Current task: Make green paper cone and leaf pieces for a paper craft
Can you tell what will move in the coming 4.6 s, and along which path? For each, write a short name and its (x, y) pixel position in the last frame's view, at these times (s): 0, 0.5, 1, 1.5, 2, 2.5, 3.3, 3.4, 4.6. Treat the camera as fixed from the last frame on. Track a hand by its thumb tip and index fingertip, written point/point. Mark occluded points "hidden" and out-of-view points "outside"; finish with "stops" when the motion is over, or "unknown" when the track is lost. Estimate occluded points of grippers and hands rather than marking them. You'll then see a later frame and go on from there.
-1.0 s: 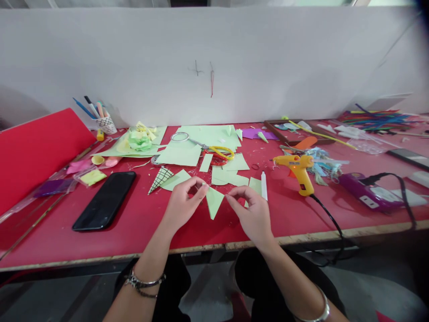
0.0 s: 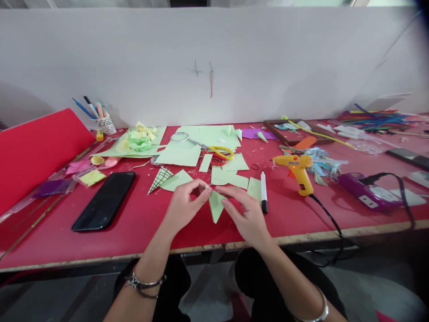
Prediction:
left hand: (211, 188)/(209, 196) (210, 188)/(208, 196) (214, 191)/(213, 196) (216, 194)/(214, 195) (213, 191)/(211, 192) (215, 192)/(212, 195) (219, 195)/(216, 198) (219, 195)/(216, 198) (216, 193)/(216, 193)
right hand: (226, 199)/(217, 189) (225, 200)/(219, 195) (224, 201)/(216, 192) (221, 204)/(218, 199) (225, 200)/(226, 201) (224, 200)/(216, 194) (225, 199)/(223, 202) stops

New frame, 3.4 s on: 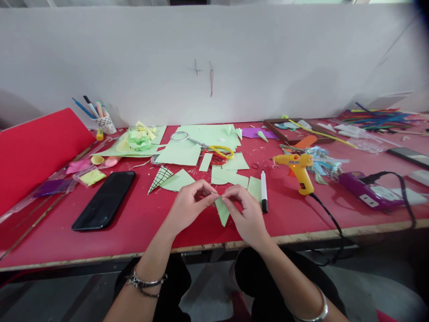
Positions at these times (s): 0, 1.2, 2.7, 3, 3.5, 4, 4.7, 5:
small green paper triangle: (222, 210) (222, 203) (220, 203) (222, 204) (220, 206) stops
left hand: (219, 194)/(216, 197) (216, 192)/(216, 192) (205, 182)/(208, 178) (218, 194)/(218, 196) (218, 193)/(213, 201) (214, 190)/(209, 199) stops
right hand: (225, 198)/(224, 201) (226, 195)/(222, 202) (226, 196)/(225, 206) (226, 196)/(221, 198) (225, 199)/(215, 190) (228, 197)/(224, 198) (227, 198)/(223, 197) (226, 198)/(227, 201)

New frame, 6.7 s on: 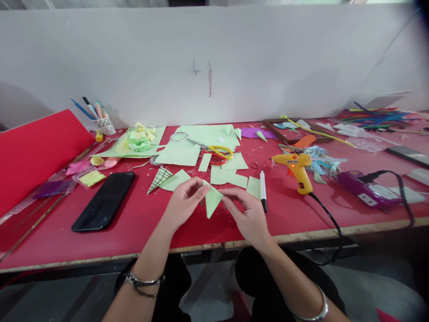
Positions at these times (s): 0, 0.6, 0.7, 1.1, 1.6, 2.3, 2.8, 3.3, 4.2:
small green paper triangle: (212, 199) (215, 194) (214, 191) (214, 192) (219, 191) (223, 200) (218, 201) (213, 205) (211, 205)
left hand: (209, 186)/(205, 196) (218, 193)/(210, 205) (215, 189)/(204, 201) (214, 189)/(209, 202) (217, 192)/(212, 204) (221, 196)/(209, 215) (214, 192)/(201, 207) (211, 189)/(203, 207) (216, 195)/(209, 206)
right hand: (225, 198)/(220, 193) (228, 196)/(229, 198) (229, 195)/(229, 198) (224, 197)/(222, 200) (222, 198)/(225, 215) (223, 197)/(227, 218) (221, 200)/(224, 223) (227, 202)/(217, 199) (221, 199)/(215, 203)

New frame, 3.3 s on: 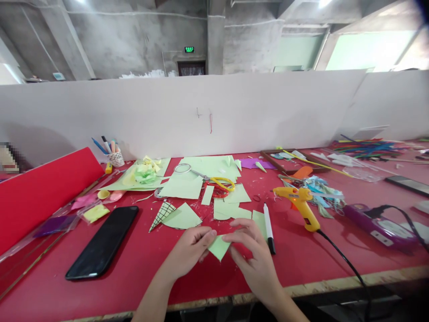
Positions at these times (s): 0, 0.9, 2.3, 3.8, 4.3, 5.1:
left hand: (217, 228)/(209, 249) (222, 235)/(215, 247) (215, 251)/(217, 253) (220, 252)/(219, 254) (215, 256)/(216, 256) (211, 248)/(212, 251)
right hand: (234, 244)/(224, 241) (227, 240)/(222, 245) (227, 250)/(223, 257) (228, 250)/(226, 254) (211, 203)/(210, 208) (198, 186)/(198, 180)

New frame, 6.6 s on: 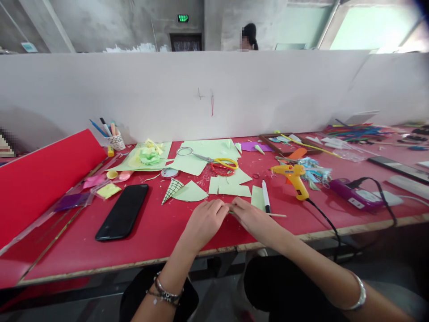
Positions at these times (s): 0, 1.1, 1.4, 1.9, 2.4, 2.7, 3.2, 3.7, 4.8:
small green paper triangle: (229, 208) (223, 218) (223, 219) (223, 217) (223, 218) (220, 217) (220, 207) (219, 210) (219, 202)
thin wooden stick: (269, 215) (260, 218) (259, 220) (261, 217) (259, 216) (258, 209) (255, 199) (257, 202) (237, 212)
left hand: (224, 212)/(224, 213) (221, 223)/(218, 224) (221, 223)/(218, 226) (223, 223)/(218, 224) (222, 224)/(219, 223) (222, 224)/(220, 218) (223, 218)/(219, 204) (219, 213)/(214, 212) (219, 209)/(219, 197)
right hand: (236, 214)/(228, 215) (231, 222)/(225, 224) (233, 224)/(228, 226) (232, 223)/(231, 227) (231, 222)/(228, 223) (229, 218)/(223, 218) (240, 205)/(236, 209) (244, 203)/(239, 205) (230, 216)/(219, 208)

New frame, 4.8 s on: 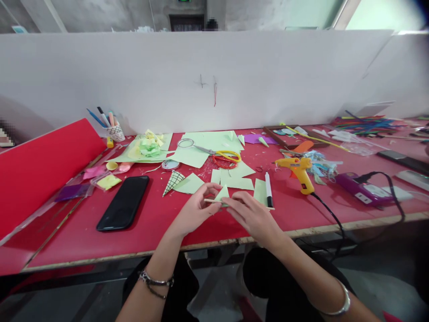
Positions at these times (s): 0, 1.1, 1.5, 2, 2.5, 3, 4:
thin wooden stick: (240, 205) (250, 204) hidden hidden hidden hidden hidden
left hand: (221, 202)/(221, 189) (221, 210)/(219, 213) (223, 212)/(218, 210) (220, 208)/(216, 210) (221, 210)/(218, 208) (220, 209)/(217, 211) (219, 207)/(218, 209)
right hand: (232, 209)/(221, 201) (232, 211)/(224, 212) (231, 209)/(226, 209) (231, 208)/(223, 206) (229, 207)/(224, 209) (229, 207)/(225, 210) (229, 204)/(227, 207)

